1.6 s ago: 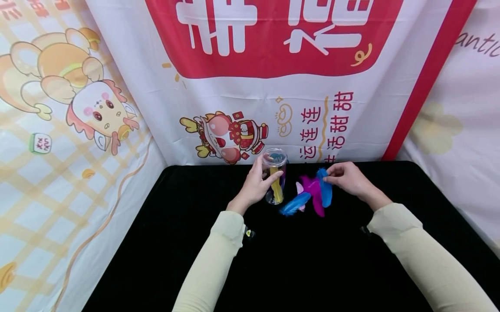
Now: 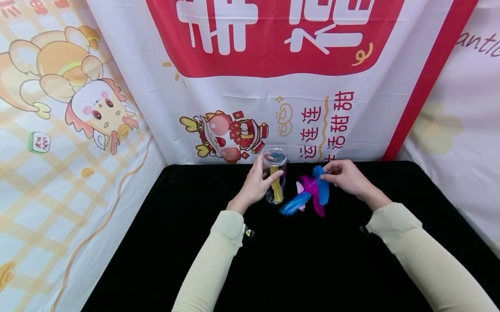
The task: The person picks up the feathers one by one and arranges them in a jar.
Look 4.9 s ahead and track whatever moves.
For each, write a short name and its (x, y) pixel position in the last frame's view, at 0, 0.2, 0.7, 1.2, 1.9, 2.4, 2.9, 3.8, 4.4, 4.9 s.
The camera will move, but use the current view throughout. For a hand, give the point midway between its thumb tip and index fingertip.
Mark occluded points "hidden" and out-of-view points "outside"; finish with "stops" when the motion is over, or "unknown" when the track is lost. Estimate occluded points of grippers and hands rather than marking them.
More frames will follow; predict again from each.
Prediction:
blue feather: (323, 185) (322, 186) (321, 183) (320, 180) (319, 174) (318, 170) (317, 168) (312, 162) (310, 156) (308, 153)
right hand: (317, 175) (316, 175) (316, 173) (315, 170) (315, 165) (314, 162) (313, 159) (312, 154) (310, 149) (310, 146)

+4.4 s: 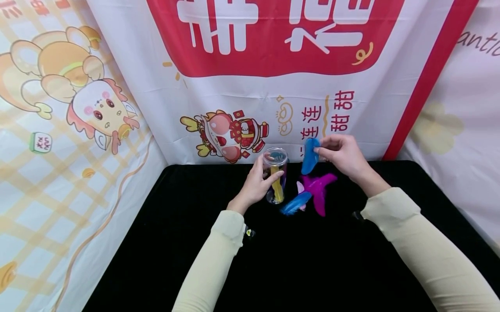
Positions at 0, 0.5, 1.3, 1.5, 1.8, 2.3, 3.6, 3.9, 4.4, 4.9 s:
blue feather: (310, 156) (308, 153) (305, 148) (302, 147) (299, 145) (295, 144) (287, 137) (285, 138) (283, 139) (280, 146)
right hand: (311, 149) (310, 146) (306, 140) (304, 139) (301, 138) (297, 136) (290, 129) (288, 129) (286, 131) (281, 137)

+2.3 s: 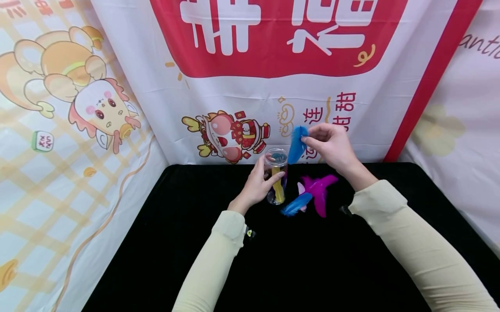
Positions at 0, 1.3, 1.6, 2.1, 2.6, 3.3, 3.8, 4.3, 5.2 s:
blue feather: (297, 145) (289, 138) (287, 139) (285, 140) (282, 147) (281, 153) (279, 155) (276, 157) (277, 188)
right hand: (299, 137) (292, 130) (290, 130) (288, 132) (283, 138) (281, 146) (277, 147) (273, 148) (275, 152)

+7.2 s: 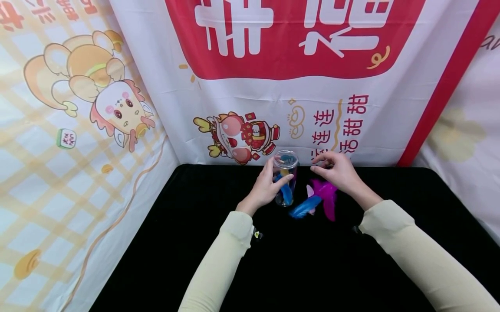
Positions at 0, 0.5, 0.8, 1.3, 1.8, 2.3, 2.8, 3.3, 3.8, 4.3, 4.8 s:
right hand: (308, 165) (313, 173) (316, 175) (319, 181) (322, 183) (325, 184) (327, 186) (328, 188) (326, 193) (324, 194) (323, 196)

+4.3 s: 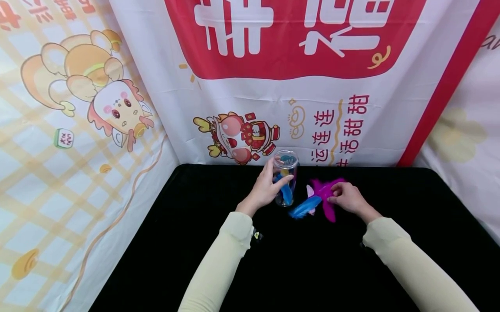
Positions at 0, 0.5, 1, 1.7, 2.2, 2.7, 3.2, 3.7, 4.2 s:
magenta feather: (327, 203) (327, 203) (327, 203) (327, 203) (327, 205) (329, 203) (332, 197) (332, 193) (330, 190)
right hand: (324, 195) (323, 197) (323, 198) (323, 198) (323, 198) (325, 193) (328, 188) (328, 184) (328, 181)

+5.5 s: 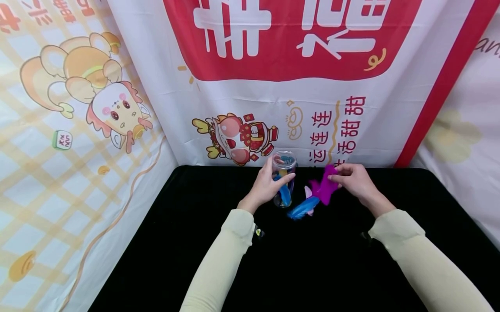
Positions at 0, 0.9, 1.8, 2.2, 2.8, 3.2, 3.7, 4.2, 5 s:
magenta feather: (328, 185) (325, 175) (320, 170) (319, 165) (318, 159) (316, 157) (314, 155) (311, 153) (307, 149)
right hand: (325, 176) (325, 166) (320, 160) (320, 156) (319, 151) (317, 149) (314, 148) (312, 146) (308, 142)

